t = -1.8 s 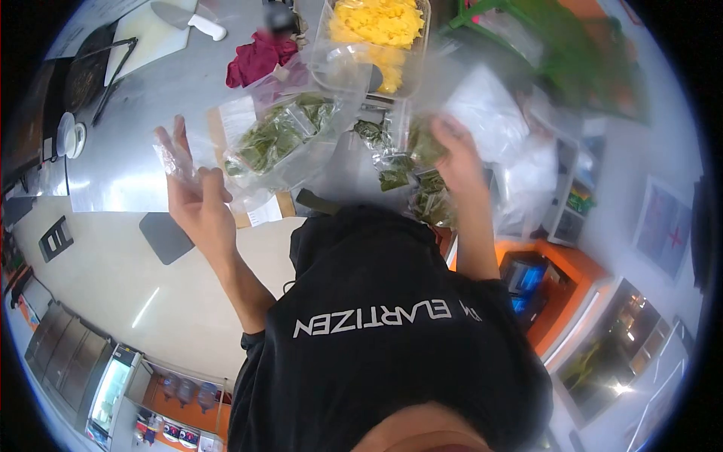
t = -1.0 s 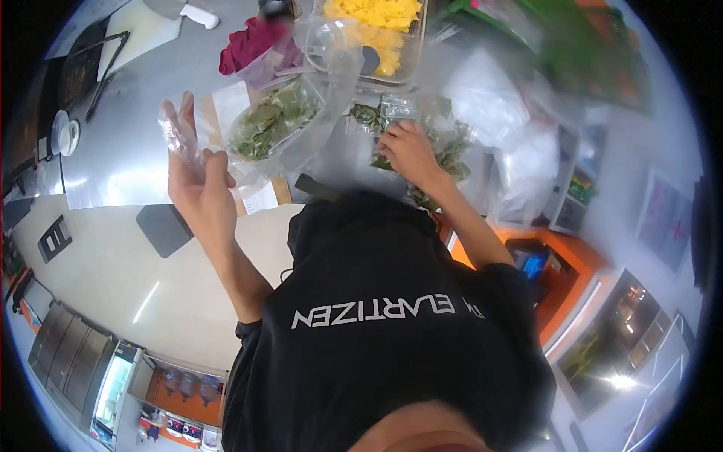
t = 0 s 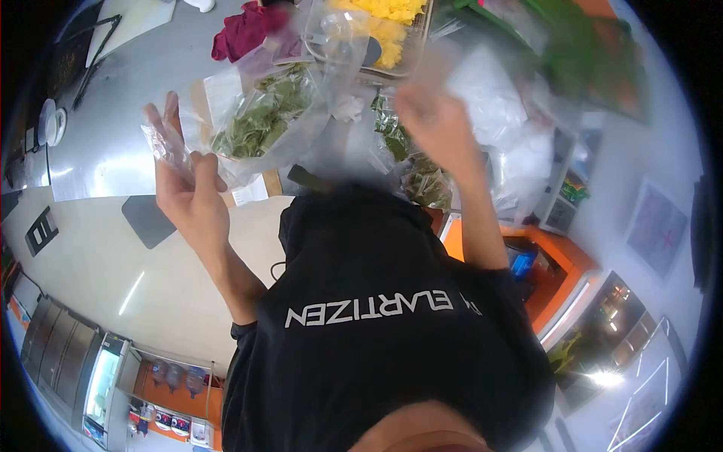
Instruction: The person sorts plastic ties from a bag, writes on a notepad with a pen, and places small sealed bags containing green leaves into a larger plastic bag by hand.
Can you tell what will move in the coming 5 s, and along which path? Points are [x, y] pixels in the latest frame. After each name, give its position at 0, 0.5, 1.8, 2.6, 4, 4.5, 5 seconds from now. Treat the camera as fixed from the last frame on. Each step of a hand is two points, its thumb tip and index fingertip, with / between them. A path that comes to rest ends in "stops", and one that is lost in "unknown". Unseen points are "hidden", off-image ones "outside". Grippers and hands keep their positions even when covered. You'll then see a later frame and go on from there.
large clear plastic bag of leaf packets: [275, 113] [282, 109] [265, 131] [277, 115] [289, 119] [282, 115] [292, 114]
small sealed bag of green leaves: [390, 127] [391, 114] [282, 91] hidden hidden hidden hidden
small sealed bag of green leaves: hidden hidden hidden [383, 115] [404, 127] [401, 120] [312, 98]
left hand: [208, 154]/[153, 108] [217, 142]/[164, 91] [229, 154]/[169, 101] [220, 156]/[165, 107] [228, 164]/[171, 109] [224, 160]/[168, 108] [230, 167]/[168, 116]
right hand: [391, 111]/[394, 93] [394, 132]/[402, 121] [320, 84]/[316, 51] [381, 136]/[384, 130] [402, 132]/[400, 121] [393, 124]/[399, 119] [350, 115]/[359, 86]

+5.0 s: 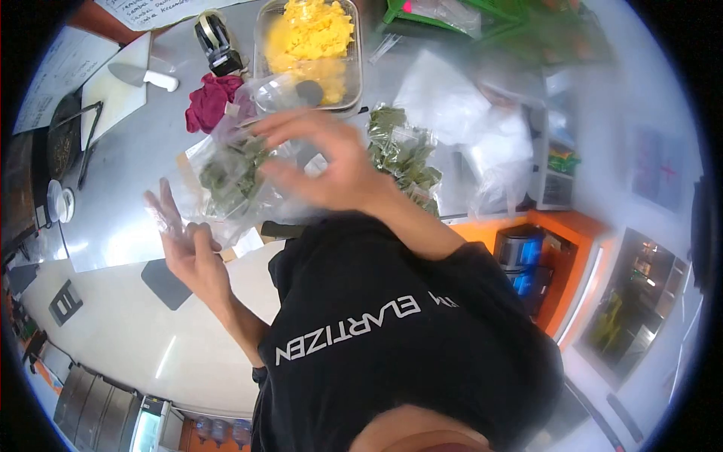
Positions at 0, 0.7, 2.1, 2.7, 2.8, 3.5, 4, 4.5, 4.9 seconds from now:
small sealed bag of green leaves: [389, 120] [404, 116] [369, 125] hidden hidden hidden hidden hidden hidden
small sealed bag of green leaves: hidden hidden hidden hidden hidden [390, 159] [400, 124] hidden hidden
right hand: [275, 162]/[272, 138] [400, 122]/[402, 113] [366, 128]/[368, 117] [309, 132]/[308, 114] [354, 97]/[359, 87] [389, 172]/[390, 160] [383, 126]/[387, 107] [381, 145]/[373, 137] [368, 166]/[371, 157]

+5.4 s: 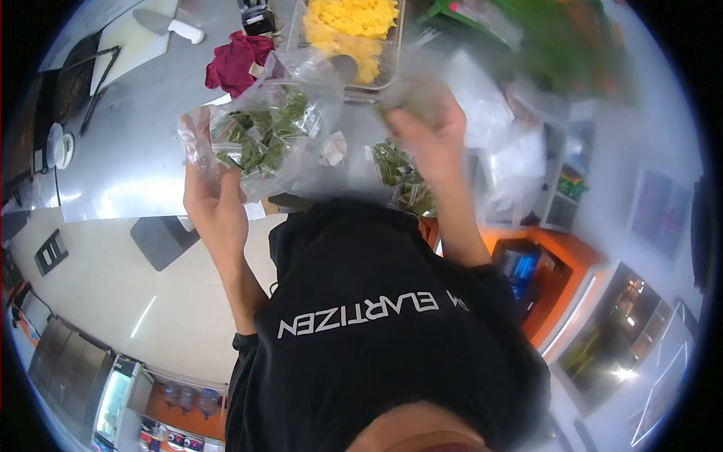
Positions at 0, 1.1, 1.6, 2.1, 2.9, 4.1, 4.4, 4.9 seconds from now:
small sealed bag of green leaves: [387, 158] [378, 154] [381, 151] [356, 158] hidden hidden hidden hidden
left hand: [232, 171]/[187, 122] [224, 169]/[178, 122] [226, 176]/[178, 127] [233, 172]/[183, 124] [231, 161]/[185, 116] [218, 174]/[173, 130] [230, 158]/[183, 111] [231, 160]/[184, 115]
right hand: [390, 113]/[399, 100] [375, 172]/[372, 166] [379, 166]/[379, 163] [349, 182]/[364, 163] [416, 125]/[418, 121] [384, 105]/[390, 89] [412, 143]/[424, 133] [425, 135]/[431, 124]

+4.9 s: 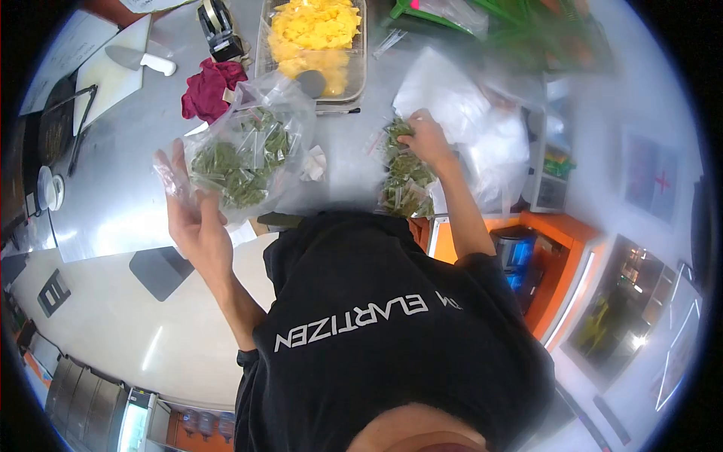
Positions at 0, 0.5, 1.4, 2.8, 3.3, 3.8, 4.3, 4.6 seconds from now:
small sealed bag of green leaves: [399, 132] [440, 118] [421, 111] [244, 151] hidden hidden hidden hidden
small sealed bag of green leaves: hidden hidden hidden hidden [400, 138] [390, 140] [314, 169] hidden
left hand: [210, 192]/[160, 154] [210, 193]/[162, 154] [213, 203]/[161, 162] [208, 207]/[163, 167] [206, 189]/[159, 152] [209, 190]/[161, 153] [210, 202]/[158, 160] [198, 209]/[147, 176]
right hand: [403, 138]/[407, 125] [441, 124]/[444, 115] [419, 117]/[423, 106] [267, 172]/[255, 148] [432, 157]/[435, 147] [387, 141]/[395, 136] [296, 186]/[312, 177] [327, 154]/[326, 127]

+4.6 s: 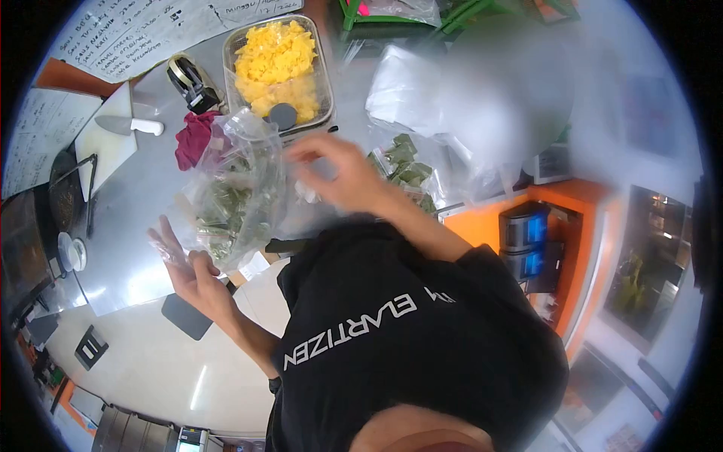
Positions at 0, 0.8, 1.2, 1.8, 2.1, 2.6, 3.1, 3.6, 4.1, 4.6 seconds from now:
large clear plastic bag of leaf packets: [233, 194] [234, 198] [229, 204] [242, 192] [234, 193] [247, 194] [254, 189] [250, 192] [245, 190] [248, 198]
small sealed bag of green leaves: [402, 148] [403, 142] [244, 203] hidden hidden hidden hidden hidden hidden hidden
small sealed bag of green leaves: [360, 169] [360, 169] [362, 166] [364, 163] [359, 153] hidden hidden hidden hidden hidden
small sealed bag of green leaves: hidden hidden hidden hidden hidden hidden [410, 196] [388, 179] [397, 190] hidden
left hand: [199, 251]/[153, 231] [206, 243]/[160, 219] [207, 244]/[159, 217] [212, 228]/[163, 201] [206, 239]/[158, 214] [207, 241]/[157, 221] [211, 223]/[162, 198] [209, 227]/[157, 202] [208, 233]/[156, 208] [204, 245]/[152, 225]
right hand: [300, 180]/[293, 157] [402, 146]/[403, 138] [260, 203]/[246, 176] [366, 172]/[366, 157] [355, 161]/[355, 149] [341, 171]/[339, 142] [402, 206]/[418, 182] [384, 182]/[393, 176] [394, 197]/[391, 182] [315, 186]/[315, 158]

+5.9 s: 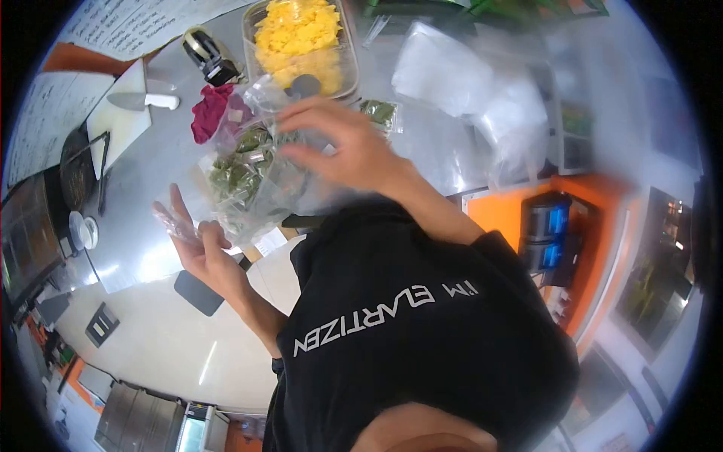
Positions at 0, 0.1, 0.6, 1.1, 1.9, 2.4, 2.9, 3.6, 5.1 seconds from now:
small sealed bag of green leaves: hidden hidden [396, 146] [296, 173] hidden hidden hidden hidden hidden
small sealed bag of green leaves: hidden hidden hidden hidden hidden hidden hidden [395, 122] [257, 145]
small sealed bag of green leaves: hidden hidden hidden hidden hidden hidden [355, 154] [355, 154] [375, 133]
left hand: [210, 221]/[160, 204] [209, 225]/[159, 206] [217, 206]/[166, 184] [221, 215]/[167, 190] [218, 212]/[167, 185] [222, 211]/[170, 186] [217, 219]/[164, 196] [221, 210]/[169, 183] [220, 206]/[166, 182]
right hand: [289, 158]/[285, 130] [343, 141]/[345, 115] [392, 148]/[394, 137] [301, 176]/[280, 150] [373, 150]/[381, 129] [355, 156]/[362, 102] [346, 138]/[348, 117] [397, 128]/[401, 117] [369, 137]/[369, 126]

